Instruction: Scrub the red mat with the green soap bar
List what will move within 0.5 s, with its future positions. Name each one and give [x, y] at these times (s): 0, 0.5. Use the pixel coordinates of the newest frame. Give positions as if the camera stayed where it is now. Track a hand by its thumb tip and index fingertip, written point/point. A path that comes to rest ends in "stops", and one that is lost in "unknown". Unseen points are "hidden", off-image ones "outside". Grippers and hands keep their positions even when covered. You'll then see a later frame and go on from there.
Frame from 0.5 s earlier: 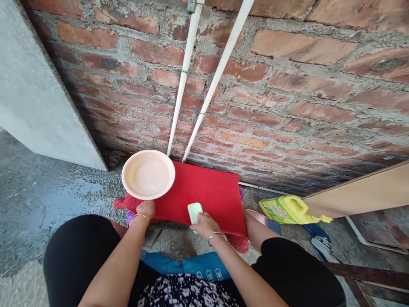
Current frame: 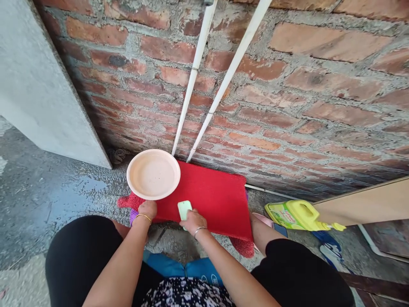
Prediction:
green soap bar: [185, 211] [174, 198]
right hand: [181, 223]/[184, 217] [169, 208]/[175, 204]

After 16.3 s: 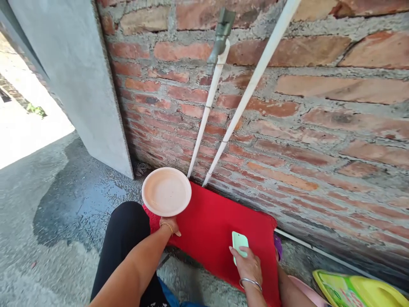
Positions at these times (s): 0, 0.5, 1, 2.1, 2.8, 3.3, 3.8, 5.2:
green soap bar: [240, 245] [215, 246] [218, 251] [215, 244] [202, 229] [194, 221] [206, 229] hidden
left hand: [181, 238]/[177, 220] [175, 246]/[176, 226] unknown
right hand: [232, 246]/[237, 247] [213, 245]/[215, 243] [212, 245]/[215, 241] [216, 243]/[222, 245] unknown

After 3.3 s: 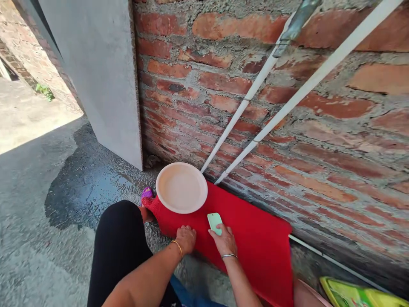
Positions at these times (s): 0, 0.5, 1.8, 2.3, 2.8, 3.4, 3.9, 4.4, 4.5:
green soap bar: [215, 223] [234, 235] hidden hidden hidden hidden [231, 228] [246, 242] [246, 241]
left hand: [192, 240]/[194, 232] [192, 244]/[194, 235] [142, 192]/[145, 185] [150, 193]/[155, 189] [142, 181]/[146, 175] [145, 175]/[148, 175] [145, 171]/[142, 176] [129, 180]/[125, 172] [135, 178]/[131, 167]

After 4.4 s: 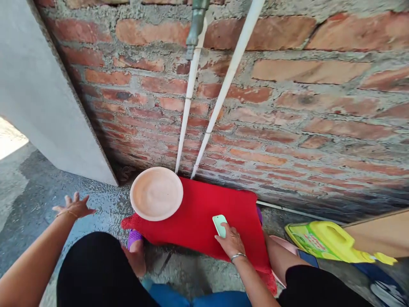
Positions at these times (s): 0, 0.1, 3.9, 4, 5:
green soap bar: [220, 225] [220, 224] [233, 241] [219, 233] [211, 214]
left hand: [97, 205]/[90, 197] [103, 200]/[96, 190] [168, 206]/[164, 195] [167, 206]/[164, 195] [166, 208]/[159, 187]
right hand: [218, 235]/[220, 224] [218, 234]/[219, 223] [227, 246]/[232, 239] [215, 242]/[218, 233] [205, 221]/[208, 216]

